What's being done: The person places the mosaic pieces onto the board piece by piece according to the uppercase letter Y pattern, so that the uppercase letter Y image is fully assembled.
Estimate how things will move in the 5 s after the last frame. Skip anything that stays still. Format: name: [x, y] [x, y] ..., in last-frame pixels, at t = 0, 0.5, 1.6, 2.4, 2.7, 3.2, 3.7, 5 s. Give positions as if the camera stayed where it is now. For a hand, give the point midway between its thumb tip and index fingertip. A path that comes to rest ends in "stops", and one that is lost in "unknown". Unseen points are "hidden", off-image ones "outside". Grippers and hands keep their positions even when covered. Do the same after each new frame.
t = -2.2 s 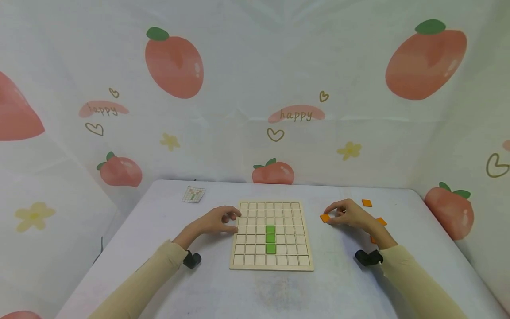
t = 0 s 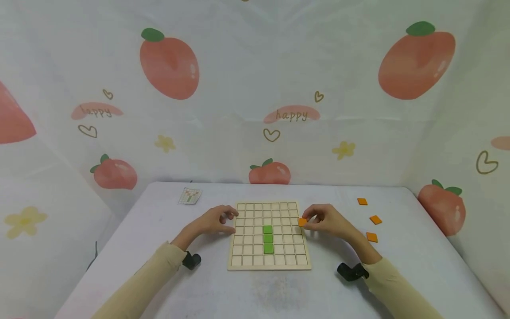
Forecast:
orange square mosaic tile: [303, 222] [284, 220] [262, 213] [250, 212] stops
right hand: [302, 226] [284, 223] [260, 216] [248, 215] [247, 216] [247, 216] [247, 215] [319, 215]

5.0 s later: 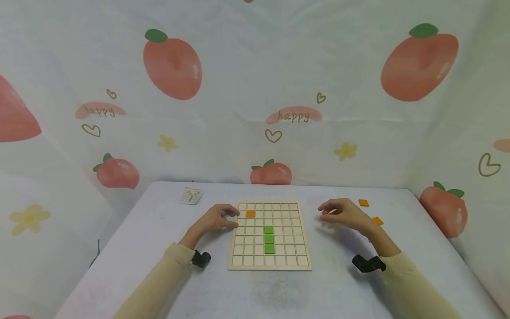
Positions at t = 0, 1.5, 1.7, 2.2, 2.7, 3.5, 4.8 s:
orange square mosaic tile: hidden [373, 237] [373, 237] [366, 233] [352, 229] [322, 223] [270, 218]
right hand: [320, 216] [371, 241] [371, 243] [365, 238] [350, 232] [319, 227] [266, 222]

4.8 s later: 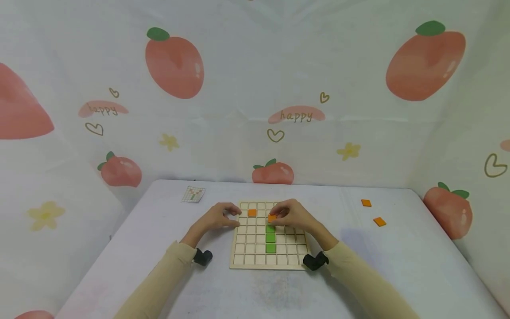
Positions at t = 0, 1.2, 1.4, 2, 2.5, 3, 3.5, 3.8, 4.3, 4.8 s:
orange square mosaic tile: [272, 218] [262, 218] stops
right hand: [268, 221] [259, 220] [257, 221] [257, 223] [270, 219] [309, 219] [337, 225] [354, 225] [379, 220] [380, 223]

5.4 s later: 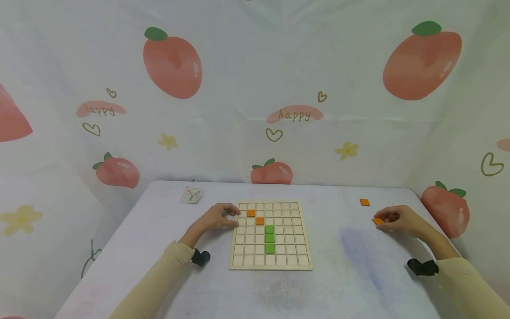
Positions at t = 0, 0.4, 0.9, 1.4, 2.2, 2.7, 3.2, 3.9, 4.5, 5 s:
orange square mosaic tile: [379, 221] [378, 221] [367, 216] [348, 215] [317, 222] [297, 221] [285, 219] [278, 220] stops
right hand: [376, 225] [376, 225] [366, 221] [347, 218] [316, 224] [297, 224] [283, 222] [276, 222] stops

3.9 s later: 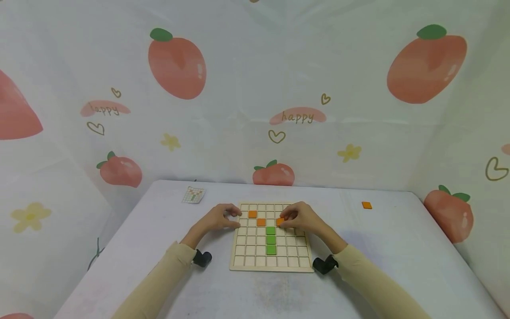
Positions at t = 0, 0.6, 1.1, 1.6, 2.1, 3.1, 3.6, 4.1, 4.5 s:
right hand: [278, 223] [277, 224] [278, 224] [278, 224] [301, 221] [354, 219] [364, 210] stops

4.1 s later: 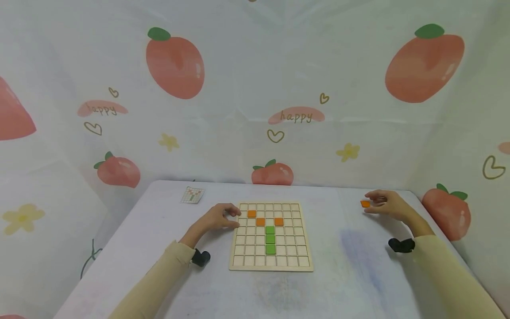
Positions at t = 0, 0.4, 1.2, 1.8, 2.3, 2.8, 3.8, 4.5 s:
orange square mosaic tile: [366, 204] [365, 203] [359, 201] [345, 202] [320, 209] [300, 213] [288, 213] [287, 213]
right hand: [365, 204] [364, 205] [358, 203] [344, 205] [319, 213] [298, 217] [285, 215] [284, 215]

